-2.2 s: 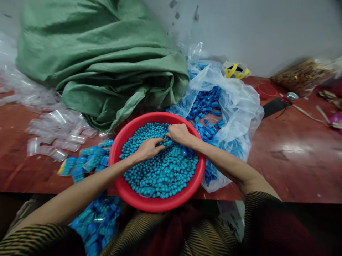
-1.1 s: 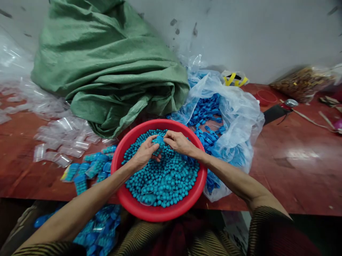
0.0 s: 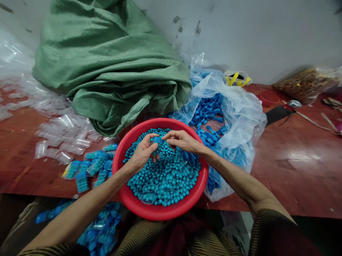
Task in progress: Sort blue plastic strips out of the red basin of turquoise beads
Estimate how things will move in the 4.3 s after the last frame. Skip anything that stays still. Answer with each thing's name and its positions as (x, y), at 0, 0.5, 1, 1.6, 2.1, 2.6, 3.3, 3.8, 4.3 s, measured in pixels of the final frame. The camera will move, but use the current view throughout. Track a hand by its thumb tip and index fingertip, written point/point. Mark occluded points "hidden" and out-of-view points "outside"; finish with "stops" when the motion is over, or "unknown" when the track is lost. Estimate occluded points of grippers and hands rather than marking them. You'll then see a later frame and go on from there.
clear bead-filled container: (156, 149) (155, 148) (157, 149) (126, 147) (95, 146) stops
blue plastic lid: (157, 141) (156, 140) (154, 140) (127, 141) (101, 142) stops
clear bead-filled container: hidden hidden hidden hidden (174, 147) (161, 147) stops
left hand: (161, 144)/(159, 137) (162, 142)/(160, 132) (164, 139)/(162, 134) (99, 146)/(98, 138) (175, 153)/(176, 148) (166, 145)/(162, 143) (169, 143)/(166, 143) (168, 143)/(166, 142) (167, 145)/(164, 142)
right hand: (165, 143)/(161, 140) (153, 160)/(151, 131) (153, 157)/(149, 131) (177, 156)/(172, 152) (180, 146)/(174, 146) (178, 141)/(178, 138) (167, 134)/(165, 133) (170, 137)/(165, 132) (170, 142)/(164, 137)

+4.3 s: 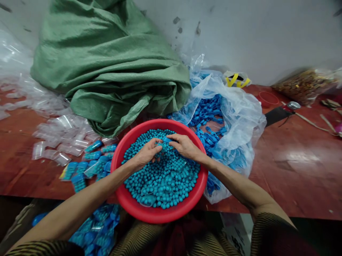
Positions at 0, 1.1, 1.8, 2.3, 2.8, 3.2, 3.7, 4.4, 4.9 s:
clear bead-filled container: (159, 151) (157, 153) (159, 151) (129, 155) hidden hidden hidden hidden hidden
blue plastic lid: (166, 141) (160, 145) (157, 140) (135, 147) hidden hidden hidden hidden hidden
clear bead-filled container: hidden hidden hidden hidden hidden (170, 147) (159, 153) (150, 155) (155, 156)
left hand: (166, 146)/(164, 143) (165, 147)/(162, 141) (168, 140)/(164, 136) (137, 149)/(137, 143) (146, 152)/(148, 147) (172, 150)/(172, 145) (168, 149)/(163, 147) (157, 152)/(155, 149) (161, 154)/(158, 149)
right hand: (169, 143)/(163, 138) (168, 143)/(162, 137) (154, 158)/(153, 130) (169, 161)/(160, 153) (180, 165)/(174, 162) (173, 151)/(172, 147) (186, 158)/(191, 155) (167, 152)/(163, 151) (163, 151)/(160, 146)

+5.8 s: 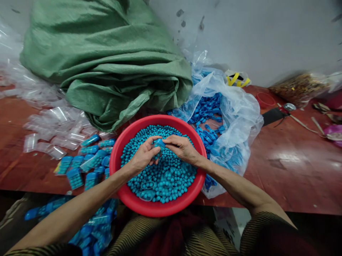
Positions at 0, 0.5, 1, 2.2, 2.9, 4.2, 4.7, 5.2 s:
clear bead-filled container: (158, 151) (158, 154) (160, 154) (158, 153) (158, 149) (158, 149) (154, 144) (84, 179)
blue plastic lid: (159, 144) (160, 147) (161, 146) (159, 146) (156, 139) (157, 139) (152, 135) (77, 186)
left hand: (164, 148)/(162, 139) (164, 151)/(165, 141) (166, 151)/(164, 139) (165, 148)/(162, 142) (167, 144)/(165, 135) (165, 141)/(162, 134) (162, 137)/(157, 133) (106, 143)/(106, 132)
right hand: (165, 146)/(159, 145) (165, 149)/(160, 149) (166, 147)/(166, 145) (167, 143)/(164, 133) (153, 160)/(151, 130) (153, 160)/(155, 133) (151, 154)/(151, 132) (187, 173)/(184, 168)

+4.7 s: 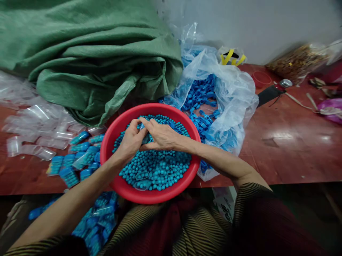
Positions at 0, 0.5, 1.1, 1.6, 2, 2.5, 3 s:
clear bead-filled container: (145, 136) (73, 178) (52, 184) stops
blue plastic lid: (142, 126) (68, 185) (48, 186) stops
clear bead-filled container: hidden hidden (174, 143) (170, 142) (155, 137) (149, 136) (151, 136)
left hand: (151, 128)/(147, 123) (89, 139)/(88, 127) (173, 150)/(179, 143) (172, 142)/(172, 142) (157, 135)/(157, 133) (152, 137)/(152, 135) (156, 134)/(153, 134)
right hand: (142, 146)/(140, 123) (182, 161)/(178, 157) (178, 145)/(175, 145) (177, 148)/(177, 142) (171, 148)/(172, 149) (167, 155)/(169, 156) (166, 158)/(166, 159)

